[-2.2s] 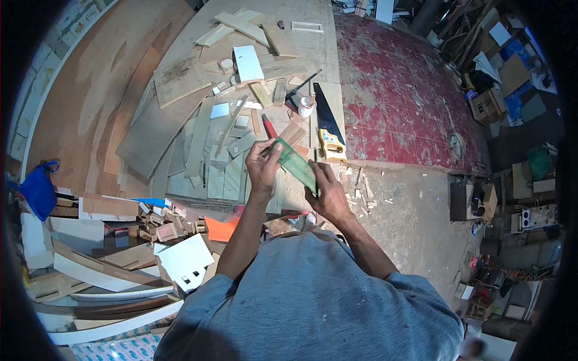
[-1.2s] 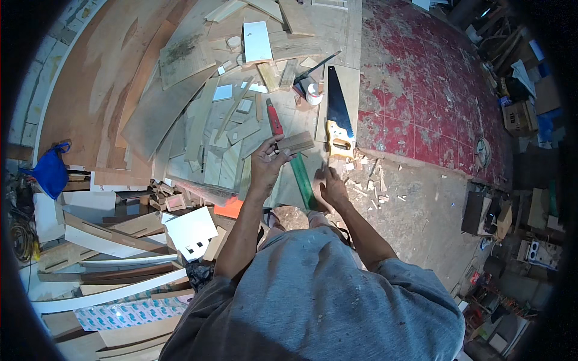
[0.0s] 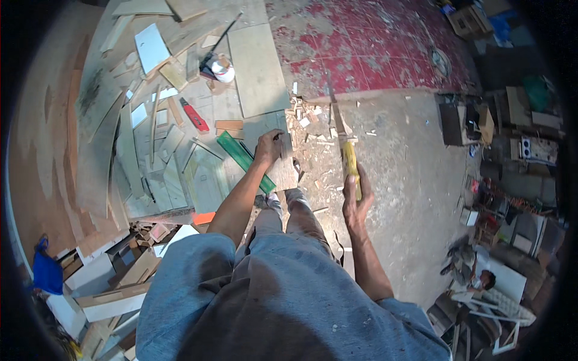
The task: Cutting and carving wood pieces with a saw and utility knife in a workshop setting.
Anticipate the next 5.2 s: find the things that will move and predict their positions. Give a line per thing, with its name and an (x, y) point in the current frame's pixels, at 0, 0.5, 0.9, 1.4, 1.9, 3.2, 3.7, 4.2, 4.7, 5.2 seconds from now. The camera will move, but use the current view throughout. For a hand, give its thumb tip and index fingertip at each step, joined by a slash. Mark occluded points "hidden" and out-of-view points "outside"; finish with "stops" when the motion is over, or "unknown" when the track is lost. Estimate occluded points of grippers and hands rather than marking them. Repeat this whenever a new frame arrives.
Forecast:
hand saw with yellow handle: (346, 144) (311, 189) (305, 205) (299, 213) (299, 209) (300, 210) (299, 202) (300, 188) (296, 182) (295, 182)
left hand: (281, 139)/(282, 132) (284, 160)/(284, 141) (285, 164)/(285, 143) (286, 165)/(287, 144) (287, 164)/(282, 137) (286, 167)/(287, 145) stops
right hand: (351, 176)/(357, 164) (313, 225)/(322, 210) (306, 235)/(314, 221) (298, 239)/(307, 226) (301, 237)/(309, 224) (302, 236)/(310, 224) (302, 230)/(307, 218) (302, 216)/(309, 204) (298, 197)/(302, 186) (298, 198)/(303, 187)

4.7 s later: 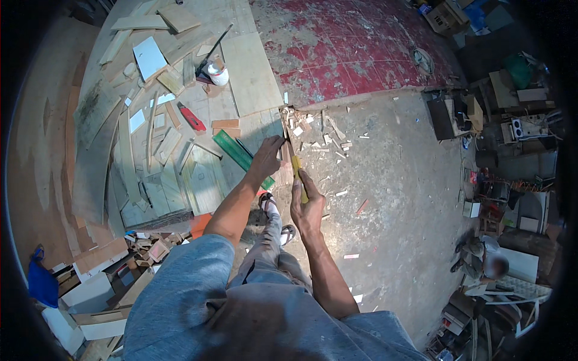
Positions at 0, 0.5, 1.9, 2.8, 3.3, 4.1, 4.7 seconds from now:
hand saw with yellow handle: (294, 157) (294, 156) (295, 159) (298, 145) (295, 150) (296, 129) (302, 128)
right hand: (298, 182)/(301, 172) (298, 182)/(302, 172) (302, 179)/(305, 171) (304, 152)/(308, 147) (304, 146)/(306, 147) (294, 103)/(297, 121) (293, 102)/(299, 121)

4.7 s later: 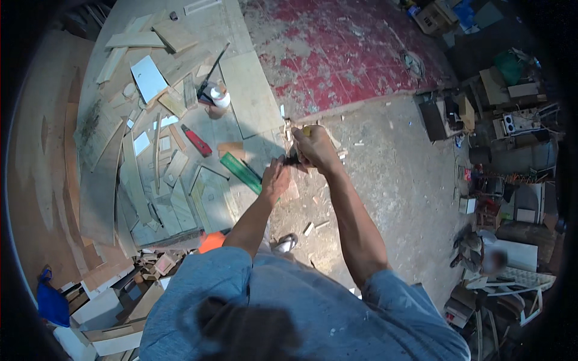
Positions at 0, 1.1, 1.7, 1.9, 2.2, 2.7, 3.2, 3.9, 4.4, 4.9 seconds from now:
hand saw with yellow handle: (299, 150) (348, 221) (308, 190) (307, 187) (302, 187) (295, 197) (301, 200) (301, 201) (298, 200) (299, 213)
left hand: (282, 169)/(282, 162) (270, 169)/(274, 164) (278, 172)/(279, 163) stops
right hand: (289, 126)/(295, 143) (358, 232)/(360, 225) (317, 223)/(320, 211) (313, 217)/(316, 204) (307, 217)/(309, 206) (300, 227)/(305, 214) (306, 231)/(310, 218) (307, 234)/(311, 222) (307, 230)/(311, 218) (306, 239)/(310, 226)

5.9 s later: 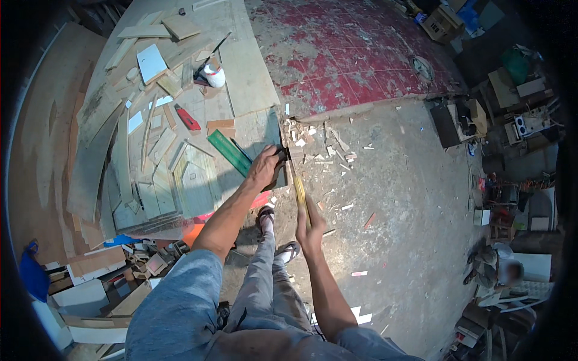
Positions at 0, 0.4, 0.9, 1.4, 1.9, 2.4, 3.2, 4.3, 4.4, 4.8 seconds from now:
hand saw with yellow handle: (296, 177) (299, 181) (298, 204) (297, 211) (297, 199) (296, 192) (301, 210) (299, 201) (300, 207) (300, 209)
left hand: (280, 164)/(286, 155) (278, 163)/(281, 155) (280, 168)/(282, 160) (279, 171)/(282, 163) (280, 169)/(284, 161) (280, 169)/(285, 161) (281, 172)/(283, 167) stops
right hand: (304, 219)/(309, 204) (303, 221)/(309, 206) (308, 247)/(314, 233) (304, 244)/(308, 228) (306, 237)/(309, 222) (307, 235)/(309, 220) (309, 245)/(311, 231) (306, 244)/(313, 230) (304, 244)/(311, 230) (307, 239)/(312, 225)

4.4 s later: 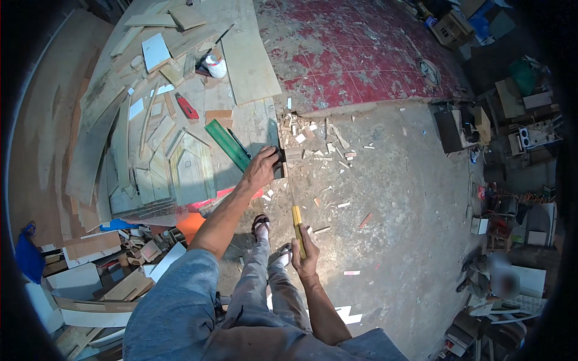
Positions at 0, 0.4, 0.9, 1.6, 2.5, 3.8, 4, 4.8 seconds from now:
small wood block: (287, 155) (283, 155) (285, 154) (288, 154) (284, 148) (278, 159) (282, 158) (275, 154)
hand saw with yellow handle: (294, 200) (294, 202) (294, 197) (299, 212) (290, 187) (293, 211) (294, 202) (295, 201)
left hand: (276, 163)/(280, 157) (274, 162)/(278, 155) (275, 161)/(279, 155) (273, 161)/(279, 152) (273, 154)/(275, 148) (276, 162)/(271, 153) (277, 163)/(273, 152) (276, 156)/(269, 148)

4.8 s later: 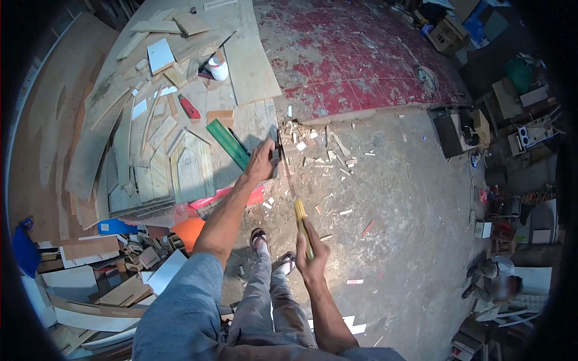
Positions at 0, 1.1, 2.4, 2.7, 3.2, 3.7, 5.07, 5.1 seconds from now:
hand saw with yellow handle: (295, 198) (296, 195) (297, 173) (296, 170) (298, 163) (288, 168) (294, 169) (294, 163)
left hand: (276, 157)/(269, 148) (280, 165)/(279, 160) (279, 159)/(280, 154) (282, 158)/(282, 154) (282, 155)/(283, 149) (280, 161)/(278, 152) (276, 159)/(282, 154) (278, 160)/(285, 154)
right hand: (300, 239)/(306, 223) (303, 236)/(311, 221) (306, 194)/(314, 181) (303, 191)/(310, 179) (308, 175)/(314, 167) (296, 193)/(305, 182) (302, 198)/(310, 184) (303, 188)/(310, 177)

